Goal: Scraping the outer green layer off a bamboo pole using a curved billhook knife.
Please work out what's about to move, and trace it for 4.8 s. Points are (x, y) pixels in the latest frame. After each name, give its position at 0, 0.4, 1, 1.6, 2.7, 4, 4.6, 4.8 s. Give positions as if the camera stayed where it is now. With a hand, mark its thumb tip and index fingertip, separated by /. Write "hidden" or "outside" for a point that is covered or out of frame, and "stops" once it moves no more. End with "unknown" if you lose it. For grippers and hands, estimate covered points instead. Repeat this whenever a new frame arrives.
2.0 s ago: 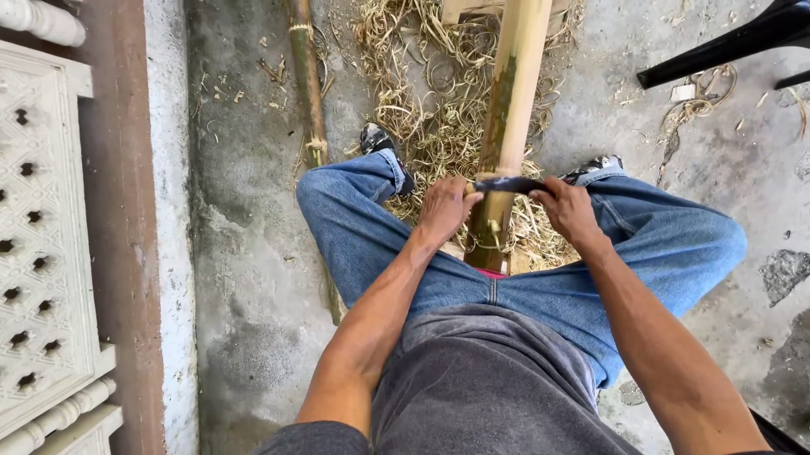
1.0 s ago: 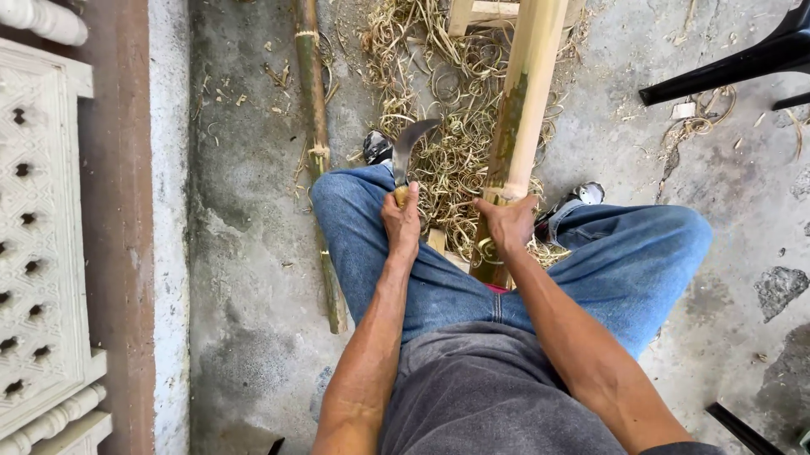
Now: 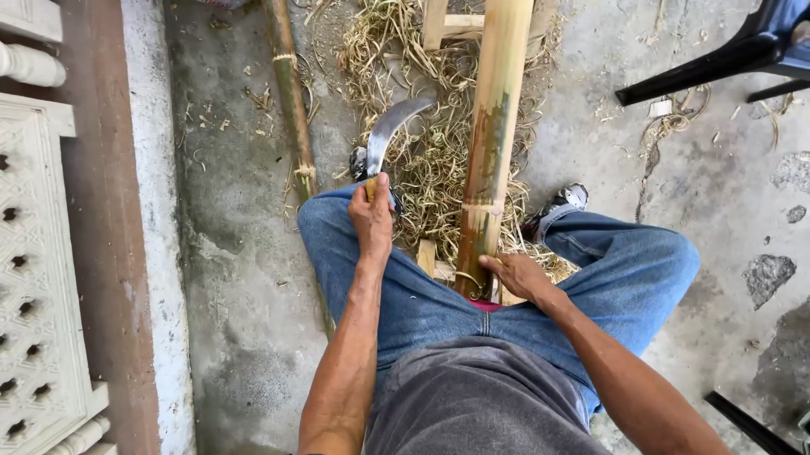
curved billhook knife: (377, 143) (376, 87) (508, 50) (500, 116) (506, 124) (496, 238) (506, 167) (493, 224)
left hand: (382, 175)/(385, 189) (376, 133)/(379, 146) (490, 59)/(473, 73) (487, 124)/(470, 127) (492, 134)/(474, 141) (488, 239)/(474, 246) (494, 175)/(477, 178) (485, 230)/(469, 234)
right hand: (481, 261)/(492, 267) (510, 257)/(519, 282) (545, 59)/(558, 44) (527, 126)/(545, 128) (534, 128)/(536, 130) (526, 243)/(533, 241) (531, 168)/(547, 175) (521, 229)/(537, 233)

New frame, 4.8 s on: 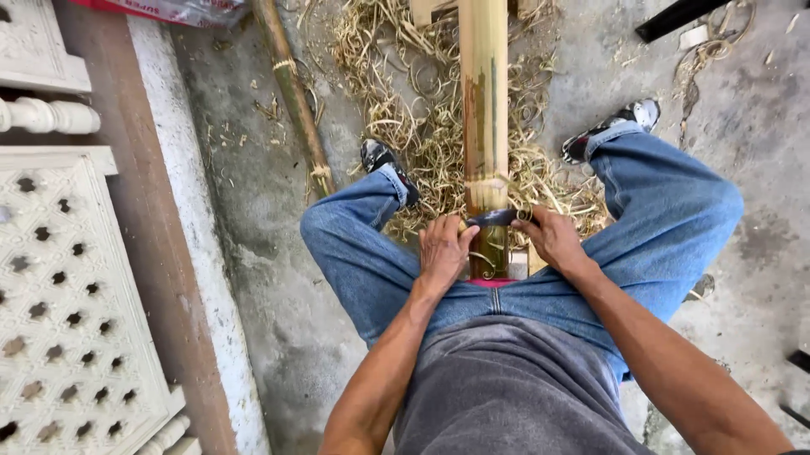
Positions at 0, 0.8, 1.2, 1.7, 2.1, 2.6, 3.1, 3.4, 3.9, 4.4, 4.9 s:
curved billhook knife: (486, 219) (489, 191) (483, 186) (483, 191) (480, 157) (479, 7) (479, 137) (480, 118) (478, 41) (481, 147) (477, 30)
left hand: (477, 227)/(462, 232) (481, 200)/(464, 195) (475, 203)/(459, 206) (470, 209)/(452, 215) (468, 172)/(449, 180) (466, 22)/(447, 32) (469, 150)/(452, 157) (467, 126)/(452, 134) (464, 53)/(444, 57) (468, 151)/(452, 154) (465, 40)/(445, 45)
right hand: (516, 220)/(536, 221) (519, 194)/(536, 199) (514, 205)/(525, 210) (515, 202)/(527, 204) (514, 162)/(522, 166) (512, 9)/(520, 9) (510, 139)/(522, 141) (512, 121)/(519, 126) (501, 48)/(515, 49) (508, 152)/(519, 162) (504, 36)/(516, 40)

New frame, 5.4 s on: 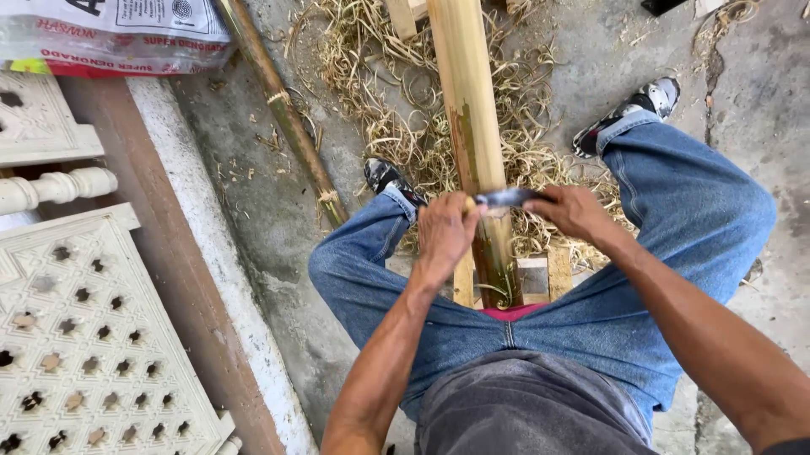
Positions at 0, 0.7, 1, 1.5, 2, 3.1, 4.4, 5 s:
curved billhook knife: (495, 198) (488, 137) (501, 188) (473, 66) (487, 147) (470, 76) (476, 109) (489, 223)
left hand: (483, 206)/(466, 209) (480, 149)/(461, 153) (487, 199)/(470, 204) (461, 81)/(445, 88) (473, 158)/(460, 166) (459, 92)/(447, 101) (464, 121)/(452, 119) (469, 230)/(462, 231)
right hand: (526, 202)/(541, 210) (521, 138)/(531, 139) (537, 197)/(545, 203) (509, 63)/(526, 61) (528, 146)/(541, 153) (512, 76)/(532, 84) (516, 108)/(543, 116) (526, 222)/(548, 230)

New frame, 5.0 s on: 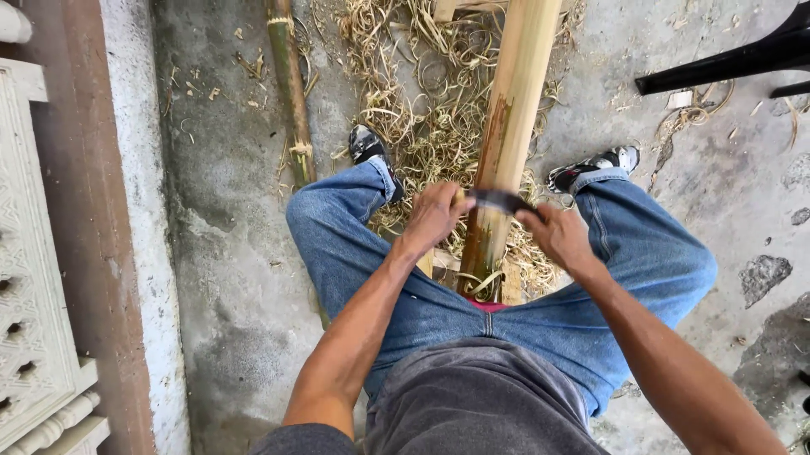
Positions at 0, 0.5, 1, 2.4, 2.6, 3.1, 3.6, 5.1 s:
curved billhook knife: (490, 198) (512, 84) (476, 225) (497, 198) (483, 237) (490, 229) (500, 216) (471, 190)
left hand: (473, 198)/(462, 199) (498, 90)/(484, 90) (461, 225)/(450, 229) (480, 210)/(465, 213) (472, 247)/(454, 246) (478, 241)/(460, 242) (488, 231)/(470, 230) (469, 209)/(461, 226)
right hand: (524, 206)/(537, 221) (552, 93)/(570, 108) (508, 228)/(528, 239) (527, 211)/(544, 217) (518, 248)/(530, 253) (526, 240)/(532, 241) (532, 224)/(541, 227) (454, 164)/(471, 181)

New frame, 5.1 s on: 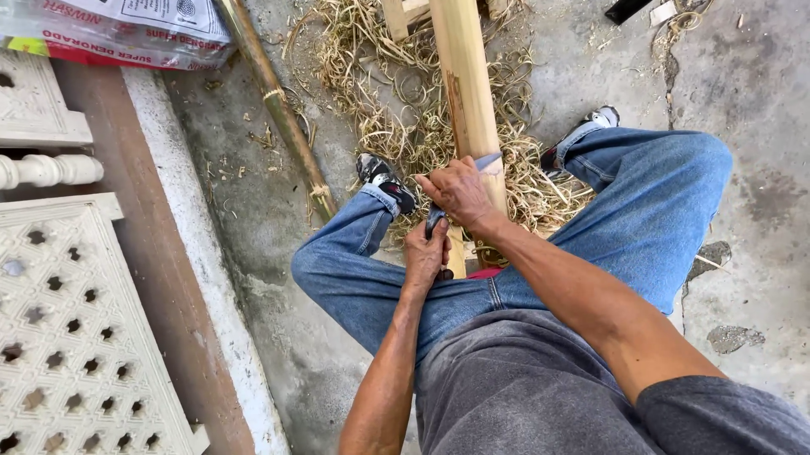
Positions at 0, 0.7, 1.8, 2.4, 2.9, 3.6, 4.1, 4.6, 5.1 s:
curved billhook knife: (443, 201) (442, 192) (443, 191) (449, 189) (450, 187) (447, 230) (444, 195) (438, 212) (446, 196)
left hand: (445, 220)/(447, 237) (446, 213)/(444, 229) (444, 210)/(443, 224) (450, 207)/(448, 215) (452, 206)/(452, 214) (442, 247)/(440, 260) (442, 220)/(441, 229) (437, 237)/(439, 251) (444, 214)/(442, 222)
right hand: (419, 184)/(442, 193) (425, 179)/(439, 185) (422, 169)/(441, 183) (431, 165)/(450, 183) (433, 161)/(451, 179) (426, 197)/(441, 215) (421, 177)/(439, 196) (416, 197)/(423, 202) (423, 169)/(439, 188)

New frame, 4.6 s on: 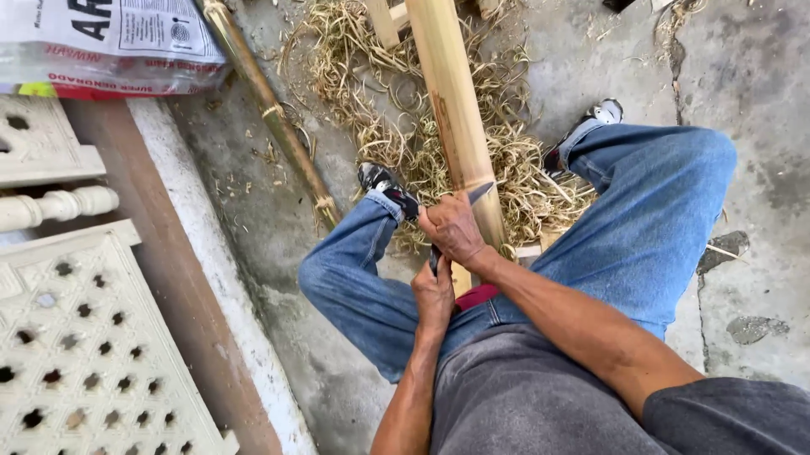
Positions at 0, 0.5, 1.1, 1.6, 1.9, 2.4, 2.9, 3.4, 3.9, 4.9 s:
curved billhook knife: (443, 231) (449, 216) (450, 214) (449, 217) (453, 215) (441, 222) (442, 210) (440, 214) (436, 236) (436, 234)
left hand: (443, 255)/(447, 268) (449, 233)/(447, 239) (449, 237)/(449, 243) (449, 238)/(448, 243) (453, 234)/(451, 239) (442, 255)/(444, 270) (445, 227)/(443, 232) (443, 235)/(441, 244) (432, 256)/(434, 268) (440, 260)/(439, 271)
right hand: (420, 218)/(427, 222) (425, 191)/(442, 209) (427, 198)/(439, 207) (428, 198)/(443, 212) (431, 190)/(447, 207) (421, 212)/(438, 228) (426, 190)/(437, 200) (427, 200)/(430, 201) (411, 216)/(427, 230) (417, 215)/(433, 230)

